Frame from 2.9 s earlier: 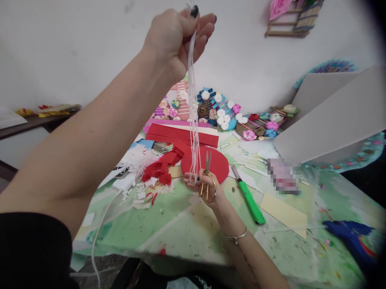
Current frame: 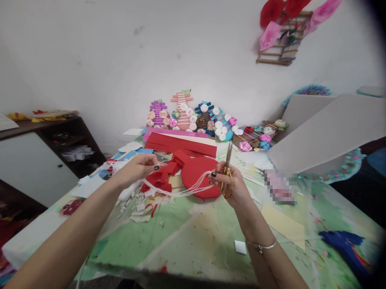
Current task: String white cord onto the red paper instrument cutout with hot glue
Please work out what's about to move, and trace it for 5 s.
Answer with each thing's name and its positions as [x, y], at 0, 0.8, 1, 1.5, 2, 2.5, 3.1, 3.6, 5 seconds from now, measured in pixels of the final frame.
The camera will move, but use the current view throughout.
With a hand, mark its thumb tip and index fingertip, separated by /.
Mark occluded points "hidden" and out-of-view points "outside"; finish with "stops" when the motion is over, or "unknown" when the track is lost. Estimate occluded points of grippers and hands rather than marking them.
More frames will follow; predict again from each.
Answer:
bundle of white cords: [178, 193] [205, 177] [195, 180] [201, 185] [201, 199] [191, 181] [183, 182] [146, 208] [274, 139]
gold-handled scissors: [227, 173] [233, 175] [242, 187] [218, 203] [246, 181] [262, 174] [251, 175] [257, 174] [285, 211]
right hand: [213, 176]/[220, 171] [221, 169]/[220, 171] [242, 173]/[220, 184] [220, 186]/[199, 215] [258, 167]/[225, 182] [276, 160]/[257, 187] [270, 164]/[240, 179] [270, 161]/[246, 177] [273, 154]/[272, 139]

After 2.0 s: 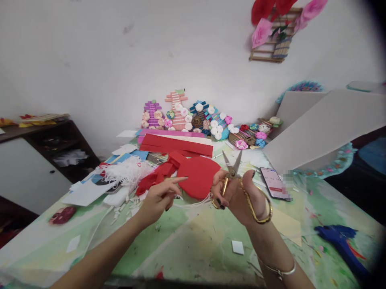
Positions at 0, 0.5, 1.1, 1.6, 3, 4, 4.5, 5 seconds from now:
bundle of white cords: [194, 202] [184, 183] [176, 184] [140, 212] [260, 138] [191, 99] [180, 131] [207, 131]
gold-handled scissors: [236, 183] [254, 174] [244, 175] [250, 174] [271, 209] stops
left hand: [176, 193]/[178, 198] [137, 194]/[130, 192] [126, 201]/[117, 197] [119, 203]/[110, 202] [280, 107]/[278, 104] [199, 57]/[196, 54] [187, 81]/[182, 77] [191, 94]/[189, 88]
right hand: [250, 167]/[218, 184] [268, 158]/[250, 187] [263, 163]/[234, 179] [263, 160]/[240, 176] [266, 152]/[265, 137] [243, 196]/[234, 201] [199, 135]/[198, 140] [217, 135]/[218, 138]

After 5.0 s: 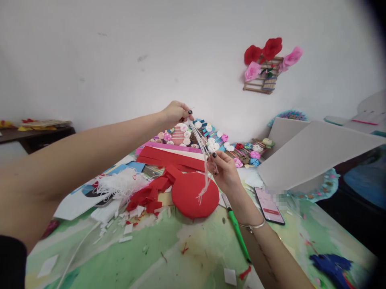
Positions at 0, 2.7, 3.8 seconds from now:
bundle of white cords: [203, 150] hidden [239, 185]
right hand: [212, 155]/[213, 157] [245, 252]/[237, 243] [220, 250]/[217, 251]

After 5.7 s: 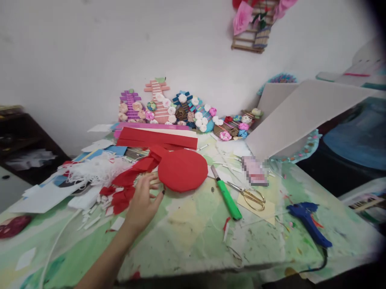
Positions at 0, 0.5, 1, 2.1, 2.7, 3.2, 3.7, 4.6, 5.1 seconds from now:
red paper instrument cutout: [180, 168] [182, 168] [175, 158] hidden [171, 176] stops
green-handled knife: [227, 196] [227, 196] [227, 196] [252, 201] [256, 210] stops
single white cord: hidden hidden hidden hidden hidden [224, 144] [231, 125] [234, 130] [308, 103]
left hand: [161, 190]/[158, 178] [171, 168]/[167, 165] [167, 163]/[163, 156] unknown

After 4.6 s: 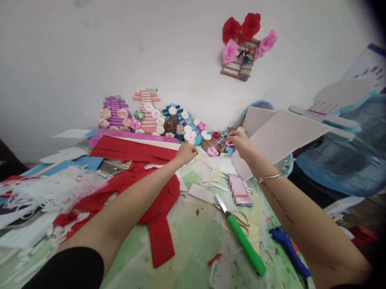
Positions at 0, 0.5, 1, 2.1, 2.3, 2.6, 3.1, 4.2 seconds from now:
single white cord: [221, 150] [285, 135] [218, 195] outside outside outside outside outside
left hand: [196, 153]/[197, 154] [203, 158]/[202, 154] [155, 210]/[170, 211] [160, 259]/[171, 246] [168, 253]/[173, 252] [169, 254]/[168, 258] [169, 253]/[168, 256] [168, 248]/[169, 254]
right hand: [225, 139]/[227, 139] [288, 108]/[296, 107] [244, 198]/[244, 195] outside outside outside outside [286, 240]/[295, 258]

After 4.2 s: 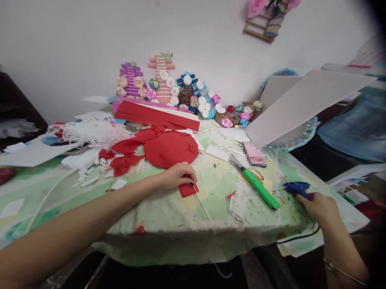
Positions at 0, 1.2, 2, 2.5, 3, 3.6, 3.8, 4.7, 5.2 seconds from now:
green-handled knife: [257, 185] [257, 185] [243, 173] [230, 156] stops
blue hot glue gun: [299, 189] [282, 183] [240, 161] [246, 149] [226, 190] [219, 190] [219, 189] [219, 191] [222, 194]
right hand: [299, 192]/[307, 204] [268, 194]/[275, 195] [242, 172]/[247, 167] [243, 161]/[242, 157] [222, 197]/[224, 207] [216, 198]/[219, 208] [215, 198]/[218, 206] [215, 200]/[218, 206] [218, 204]/[225, 213]

